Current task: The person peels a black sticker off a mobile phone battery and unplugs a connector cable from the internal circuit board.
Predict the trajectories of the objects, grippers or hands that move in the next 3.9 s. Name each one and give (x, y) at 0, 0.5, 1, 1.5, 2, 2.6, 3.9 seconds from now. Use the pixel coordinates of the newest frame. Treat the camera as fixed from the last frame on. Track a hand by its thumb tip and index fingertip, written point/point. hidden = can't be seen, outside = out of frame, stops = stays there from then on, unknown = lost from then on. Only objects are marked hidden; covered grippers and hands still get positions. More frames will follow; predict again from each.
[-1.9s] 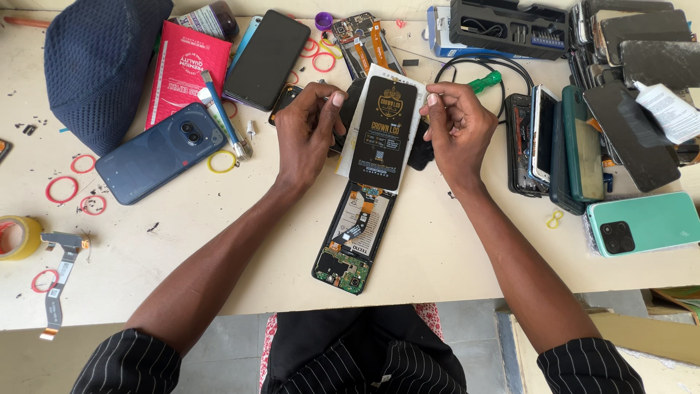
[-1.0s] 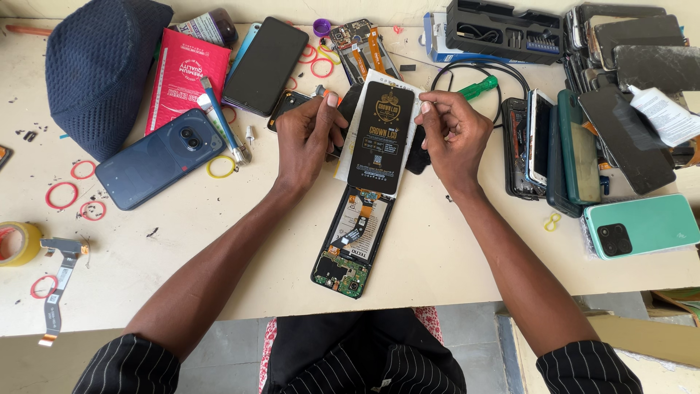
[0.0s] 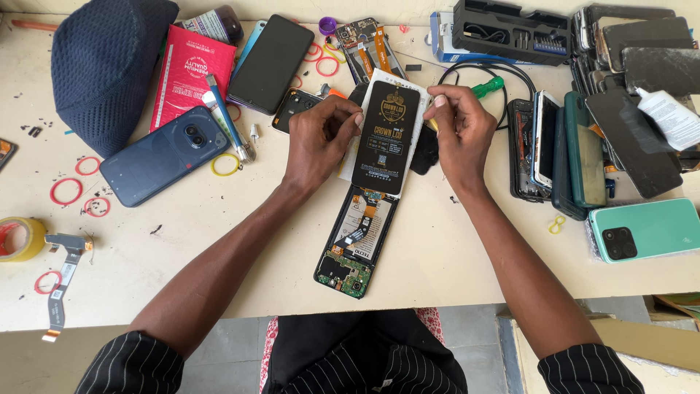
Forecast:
right hand: (439, 97)/(430, 92) (428, 100)/(422, 97) (428, 101)/(421, 98) (427, 103)/(420, 98) (427, 103)/(420, 98) (425, 102)/(419, 99) (412, 117)/(415, 98)

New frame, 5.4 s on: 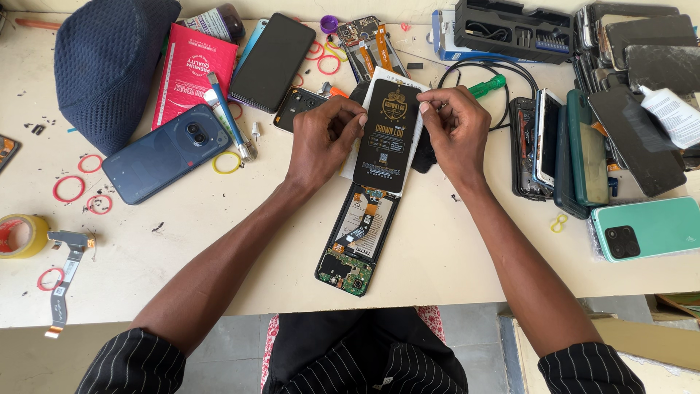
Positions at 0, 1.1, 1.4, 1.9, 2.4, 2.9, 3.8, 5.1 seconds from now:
right hand: (424, 105)/(421, 100) (422, 106)/(421, 101) (421, 107)/(419, 102) (422, 106)/(419, 102) (426, 104)/(422, 100) (424, 106)/(421, 101) (419, 103)/(412, 113) (432, 94)/(415, 100)

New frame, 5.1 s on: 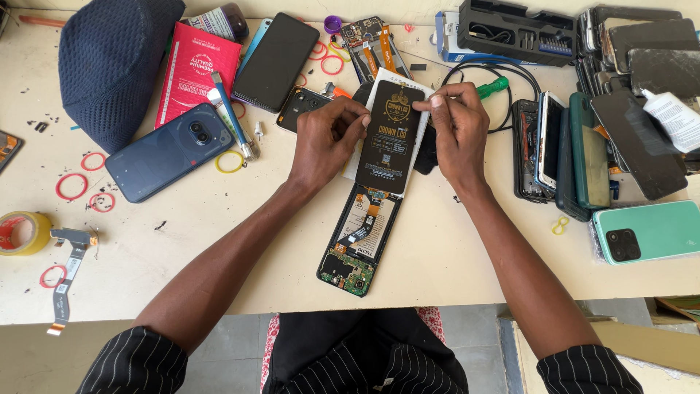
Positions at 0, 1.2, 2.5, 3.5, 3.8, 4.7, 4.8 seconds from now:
left hand: (366, 121)/(365, 118) (363, 113)/(364, 115) (364, 122)/(371, 101) (371, 127)/(376, 96) stops
right hand: (435, 96)/(418, 101) (429, 101)/(422, 100) (424, 112)/(424, 89) (428, 110)/(421, 95) (428, 108)/(422, 94) (427, 109)/(423, 91) (427, 110)/(426, 87)

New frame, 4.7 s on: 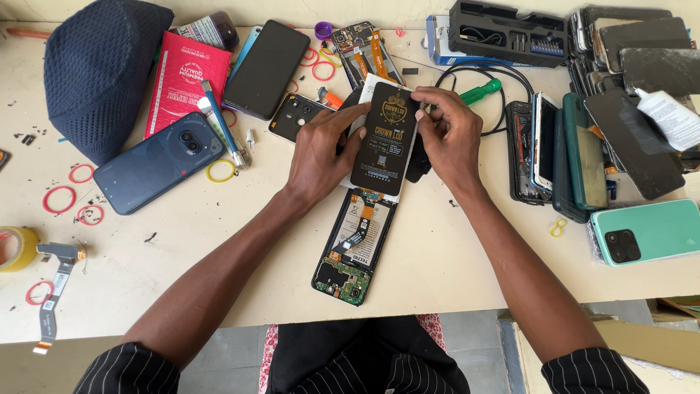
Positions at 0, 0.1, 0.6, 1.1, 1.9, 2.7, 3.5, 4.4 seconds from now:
left hand: (361, 134)/(367, 103) (361, 133)/(367, 102) (359, 131)/(365, 104) (360, 137)/(369, 112) (358, 134)/(364, 118) stops

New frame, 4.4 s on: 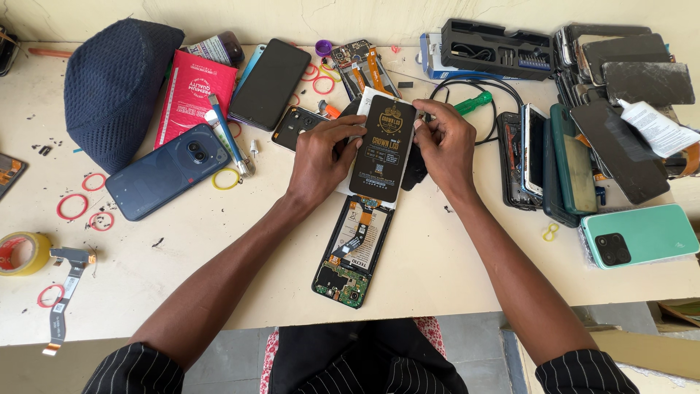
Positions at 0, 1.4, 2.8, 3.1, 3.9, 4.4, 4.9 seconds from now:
left hand: (356, 143)/(362, 130) (348, 137)/(356, 125) (440, 214)/(447, 188) (442, 208)/(440, 197) (294, 94)/(307, 80) (354, 137)/(361, 124) (368, 147)/(370, 134)
right hand: (417, 125)/(415, 105) (458, 119)/(449, 108) (480, 96)/(462, 98) (482, 97)/(468, 102) (446, 186)/(439, 167) (441, 192)/(444, 172) (448, 146)/(471, 128)

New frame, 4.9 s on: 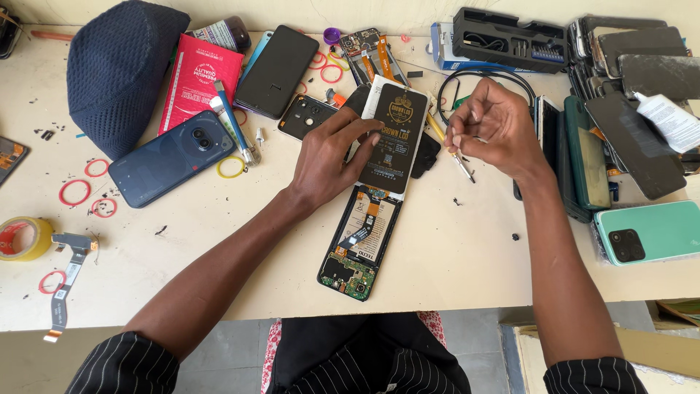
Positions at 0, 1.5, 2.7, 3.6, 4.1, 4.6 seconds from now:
left hand: (375, 139)/(377, 125) (380, 159)/(380, 152) (382, 163)/(382, 157) (379, 158)/(375, 155) (359, 122)/(358, 114) (360, 123)/(359, 117)
right hand: (456, 139)/(481, 120) (398, 150)/(417, 123) (398, 155)/(412, 125) (428, 117)/(450, 114) (469, 95)/(483, 96) (466, 104)/(478, 97)

